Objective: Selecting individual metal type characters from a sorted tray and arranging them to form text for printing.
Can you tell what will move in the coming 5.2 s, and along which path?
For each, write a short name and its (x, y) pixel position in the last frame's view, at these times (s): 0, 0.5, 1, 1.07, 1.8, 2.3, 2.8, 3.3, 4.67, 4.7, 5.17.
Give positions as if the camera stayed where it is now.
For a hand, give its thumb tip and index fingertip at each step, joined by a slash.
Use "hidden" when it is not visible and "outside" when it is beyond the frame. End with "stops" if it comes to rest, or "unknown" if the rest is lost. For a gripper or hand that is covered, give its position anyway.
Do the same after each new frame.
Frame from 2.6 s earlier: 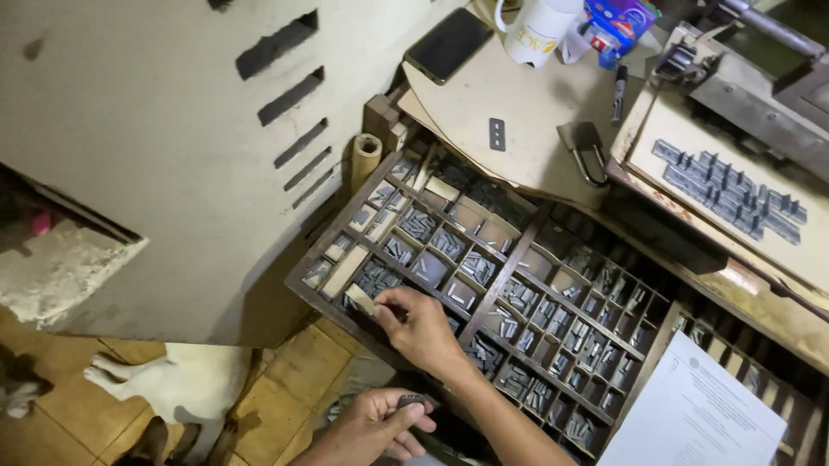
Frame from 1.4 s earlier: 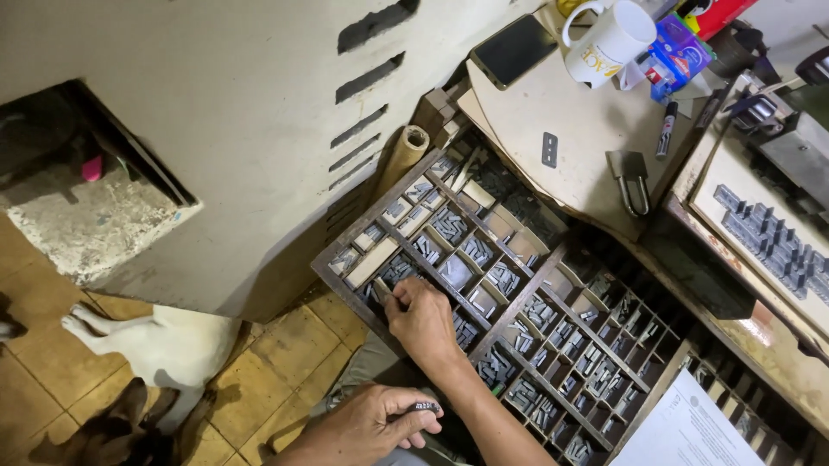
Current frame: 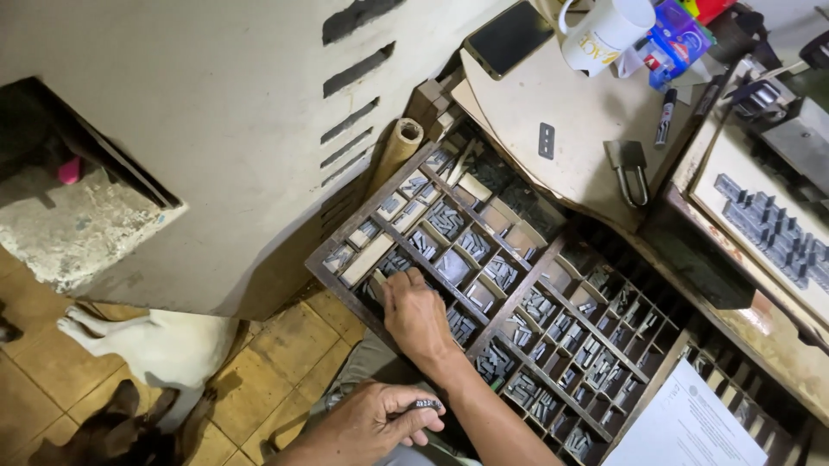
short row of metal type: (426, 404) (422, 398) (490, 415) (500, 415) (557, 444) (517, 411) (522, 410) (562, 437) (478, 413) (471, 416) (449, 409)
single metal type piece: hidden hidden (522, 394) (530, 397) (567, 438) (554, 424) (692, 379) hidden hidden hidden hidden
left hand: (428, 405)/(445, 408) (429, 403)/(445, 403) (496, 423)/(508, 414) (508, 423)/(519, 411) (567, 461)/(579, 439) (531, 421)/(532, 414) (535, 416)/(535, 413) (560, 450)/(569, 432) (489, 427)/(492, 428) (480, 428)/(483, 431) (458, 420)/(466, 421)
right hand: (384, 284)/(391, 297) (392, 296)/(409, 273) (541, 400)/(557, 354) (547, 403)/(553, 365) (564, 445)/(567, 435) (561, 430)/(555, 423) (687, 380)/(694, 373) (584, 459)/(591, 434) (529, 394)/(522, 391) (516, 385)/(508, 384) (411, 320)/(409, 303)

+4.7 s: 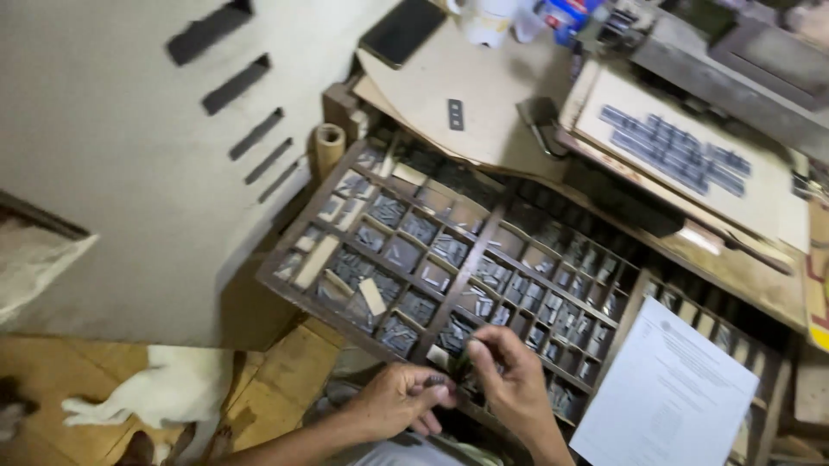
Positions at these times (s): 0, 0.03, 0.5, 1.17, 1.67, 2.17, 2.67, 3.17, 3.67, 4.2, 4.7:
short row of metal type: (438, 381) (432, 385) (411, 382) (413, 375) (416, 380) (383, 348) (368, 329) (361, 319) stops
tan cardboard divider piece: (409, 175) (409, 175) (409, 175) (409, 175) (409, 175) (409, 175) (409, 175) (409, 175) (409, 175) (404, 169) (417, 158)
single metal type piece: hidden hidden hidden (424, 309) (427, 266) (424, 189) (420, 246) (387, 177) (325, 237) hidden hidden
left hand: (448, 390)/(456, 393) (440, 393)/(448, 398) (417, 389)/(431, 392) (416, 376)/(432, 379) (418, 381)/(433, 383) (390, 343)/(407, 346) (374, 320)/(393, 322) (366, 308)/(385, 314) (357, 312)/(376, 316) (362, 314)/(379, 311) (361, 312)/(381, 310)
right hand: (469, 348)/(465, 347) (453, 341)/(450, 342) (345, 300)/(343, 286) (422, 315)/(432, 291) (435, 270)/(433, 259) (422, 196)/(428, 183) (421, 255)/(437, 221) (390, 190)/(388, 187) (330, 238)/(327, 234) (411, 169)/(416, 163) (418, 161)/(422, 160)

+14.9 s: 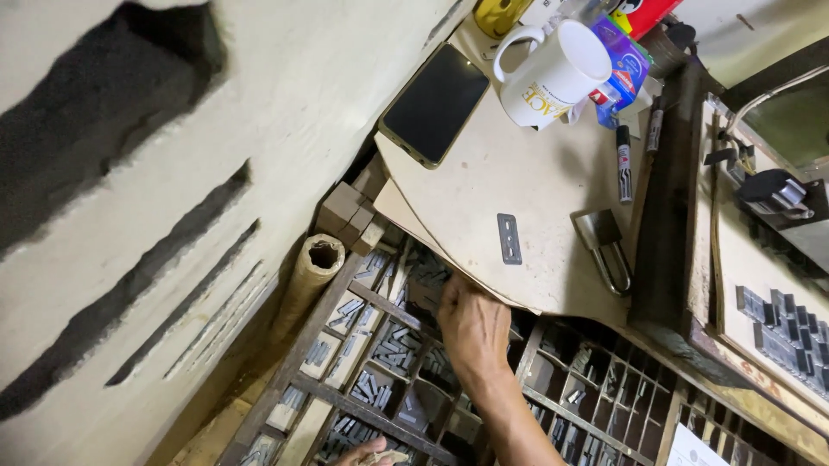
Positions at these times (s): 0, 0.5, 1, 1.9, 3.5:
tan cardboard divider piece: hidden hidden (376, 451) (357, 463) (374, 440)
single metal type piece: hidden hidden (475, 349) (494, 374) hidden
right hand: (460, 285)/(449, 304) (450, 275)/(449, 325) (484, 359)/(487, 345) (501, 382)/(504, 372) (412, 278)/(409, 262)

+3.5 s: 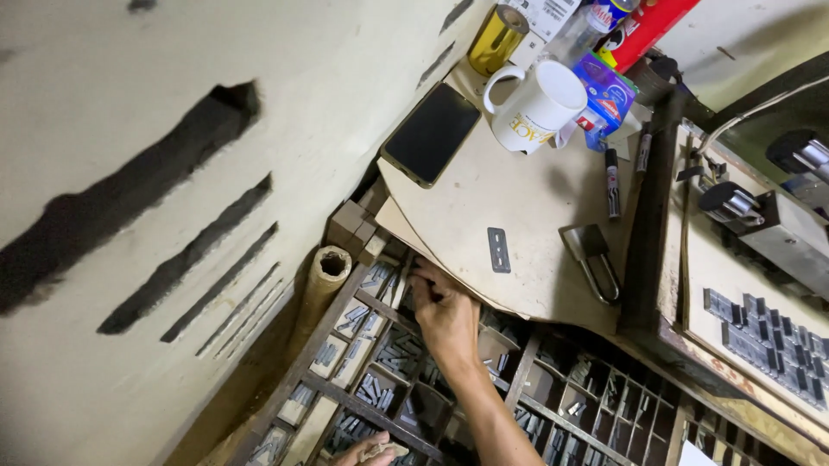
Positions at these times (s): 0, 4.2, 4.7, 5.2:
tan cardboard divider piece: (385, 450) hidden (383, 448) (347, 426)

